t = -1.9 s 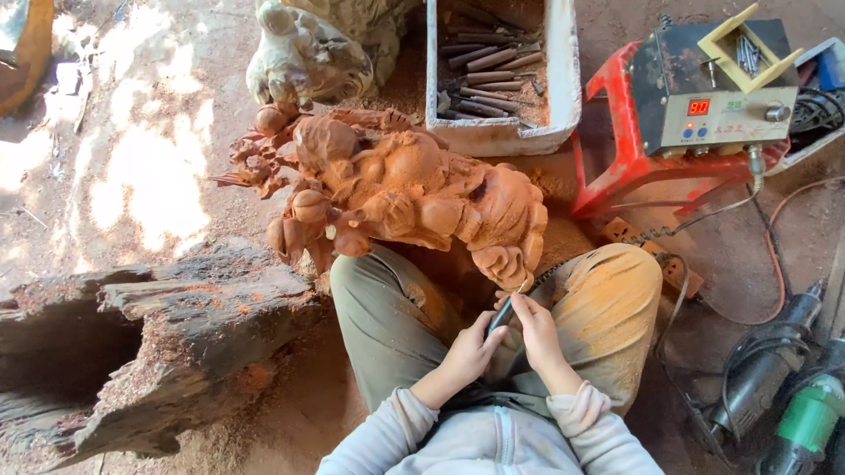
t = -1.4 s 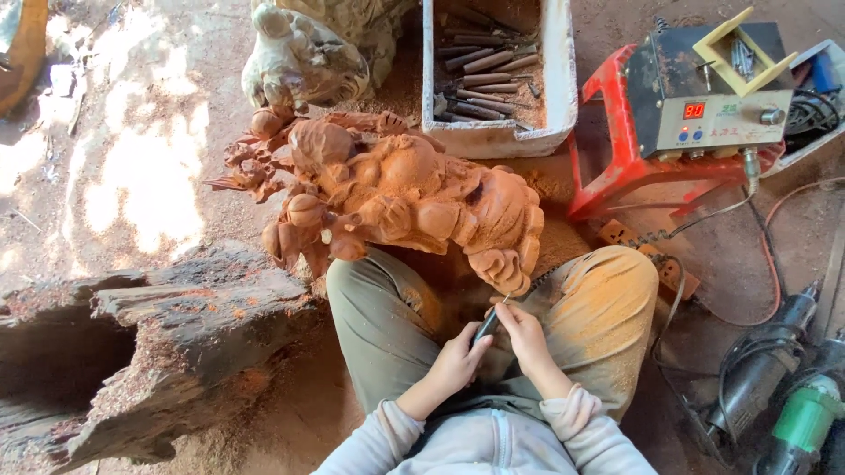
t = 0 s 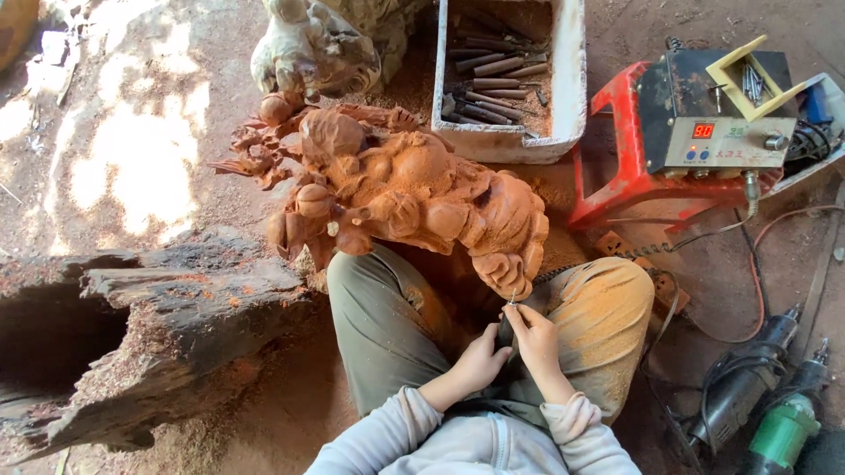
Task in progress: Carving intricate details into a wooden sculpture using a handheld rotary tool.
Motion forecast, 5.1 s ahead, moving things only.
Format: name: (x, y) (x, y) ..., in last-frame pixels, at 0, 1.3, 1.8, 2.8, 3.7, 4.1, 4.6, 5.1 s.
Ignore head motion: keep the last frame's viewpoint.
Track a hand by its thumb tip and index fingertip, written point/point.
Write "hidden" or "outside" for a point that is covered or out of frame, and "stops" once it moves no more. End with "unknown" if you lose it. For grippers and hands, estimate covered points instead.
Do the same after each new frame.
black handheld rotary tool: (504, 336) (495, 332) (492, 329) (485, 322) (558, 314) (520, 309) (536, 265) (543, 245)
reddish carved wooden sculpture: (405, 185) (405, 185) (405, 185) (405, 185) (405, 185) (400, 191) (397, 173) (394, 159)
left hand: (507, 354)/(504, 331) (500, 339)/(484, 320) (496, 336)/(484, 320) (492, 329)/(482, 305) (452, 277)/(432, 236) (390, 222)/(413, 190) (387, 187)/(403, 153) (397, 168)/(401, 137)
right hand: (508, 311)/(507, 312) (488, 305)/(495, 307) (484, 301)/(490, 303) (482, 297)/(490, 304) (554, 288)/(555, 278) (497, 293)/(516, 291) (514, 250)/(533, 252) (522, 223)/(544, 223)

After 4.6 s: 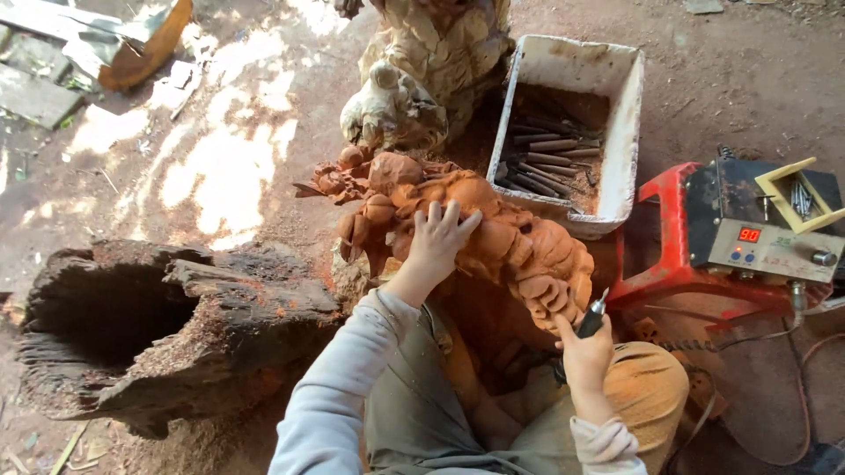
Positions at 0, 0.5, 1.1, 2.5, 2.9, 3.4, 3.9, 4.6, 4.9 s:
black handheld rotary tool: (580, 338) (588, 320) (566, 362) (555, 362) (547, 367) (535, 363) (515, 343) (533, 357) (558, 366)
left hand: (453, 237)/(475, 211) (463, 223)/(473, 198) (535, 343)/(526, 288) (555, 378)/(551, 332) (550, 382)/(547, 339) (538, 374)/(538, 334) (512, 358)/(518, 328) (530, 381)/(528, 344) (567, 382)/(565, 358)
right hand: (559, 319)/(578, 325) (570, 295)/(592, 299) (576, 325)/(557, 334) (548, 316)/(564, 322) (546, 321)/(554, 328) (542, 316)/(548, 332) (535, 314)/(528, 329) (536, 320)/(541, 326) (551, 320)/(567, 334)

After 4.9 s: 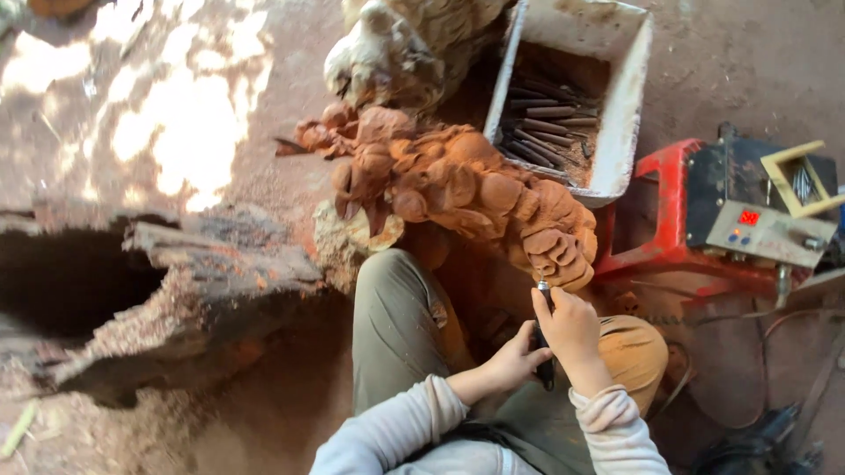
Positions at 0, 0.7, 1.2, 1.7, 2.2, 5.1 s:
black handheld rotary tool: (541, 338) (546, 334) (544, 333) (535, 332) (524, 352) (482, 292)
left hand: (549, 353)/(547, 330) (555, 349)/(550, 329) (552, 349)/(545, 329) (542, 350)/(537, 332) (524, 375)/(524, 348) (484, 318)/(492, 290)
right hand: (537, 293)/(552, 306) (537, 289)/(555, 307) (537, 287)/(552, 305) (532, 287)/(536, 305) (528, 321)/(528, 327) (624, 443)/(630, 429)

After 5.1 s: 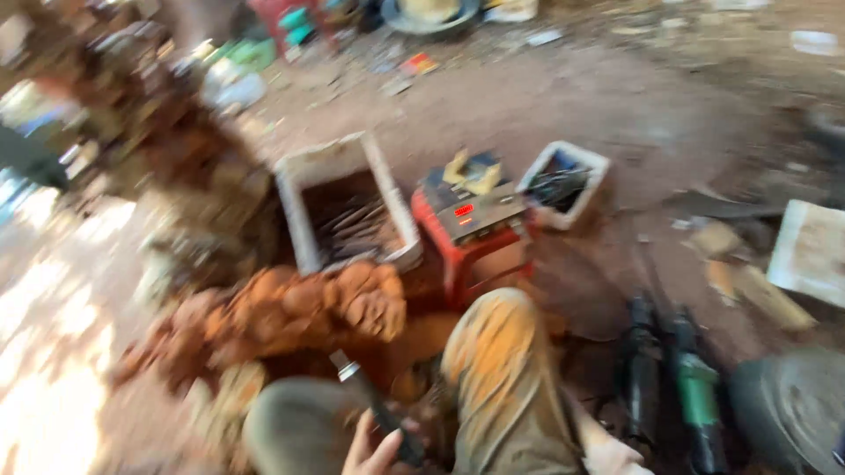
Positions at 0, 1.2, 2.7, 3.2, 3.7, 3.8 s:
black handheld rotary tool: (383, 416) (408, 424) (419, 387) stops
left hand: (395, 437)/(392, 407) (397, 424)/(409, 409) (417, 384)/(424, 376) (415, 380)/(422, 375) (414, 380)/(428, 376) (417, 382)/(430, 377)
right hand: (587, 460)/(586, 442) (383, 389)/(377, 404) (385, 357)/(406, 356) (378, 357)/(398, 358) (384, 351)/(401, 355) (387, 352)/(402, 355)

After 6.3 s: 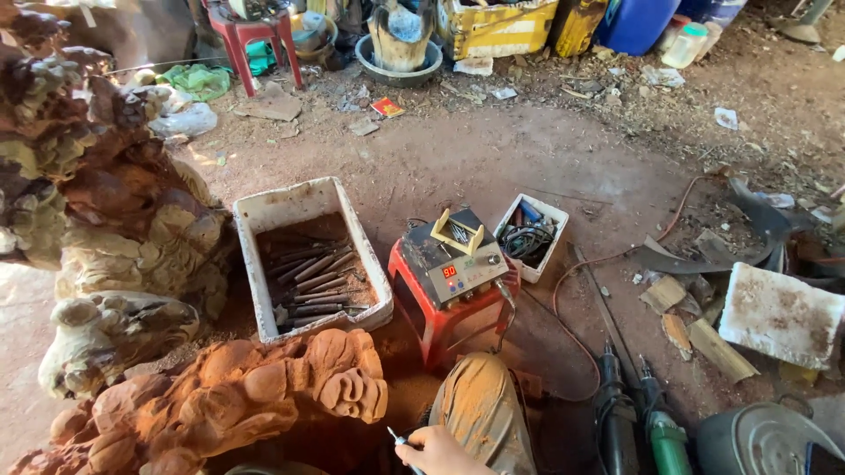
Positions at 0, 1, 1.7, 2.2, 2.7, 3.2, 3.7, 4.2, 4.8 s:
black handheld rotary tool: (409, 460) (397, 463) (409, 471) (420, 450) (427, 442) (423, 438) stops
right hand: (401, 449)/(409, 466) (389, 450)/(398, 473) (391, 453)/(399, 466) (383, 427)/(397, 430) (385, 417)/(399, 417) (381, 411)/(402, 413) stops

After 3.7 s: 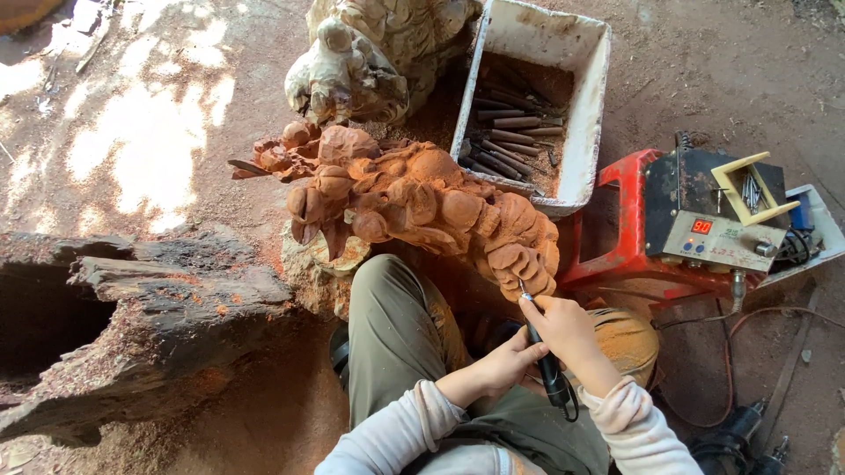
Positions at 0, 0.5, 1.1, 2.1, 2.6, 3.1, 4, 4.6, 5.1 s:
black handheld rotary tool: (544, 352) (548, 350) (547, 348) (519, 351) (467, 323) (471, 318) (464, 311) (470, 310) (514, 345)
left hand: (546, 345)/(553, 337) (549, 343)/(557, 334) (549, 340)/(557, 333) (524, 345)/(527, 345) (482, 316)/(474, 319) (484, 315)/(476, 317) (482, 312)/(468, 306) (484, 314)/(469, 301) (515, 356)/(517, 336)
right hand: (523, 302)/(538, 317) (524, 301)/(540, 316) (523, 299)/(536, 314) (525, 300)/(513, 315) (502, 288)/(484, 294) (509, 285)/(494, 291) (503, 286)/(485, 288) (515, 290)/(497, 292) (525, 307)/(506, 319)

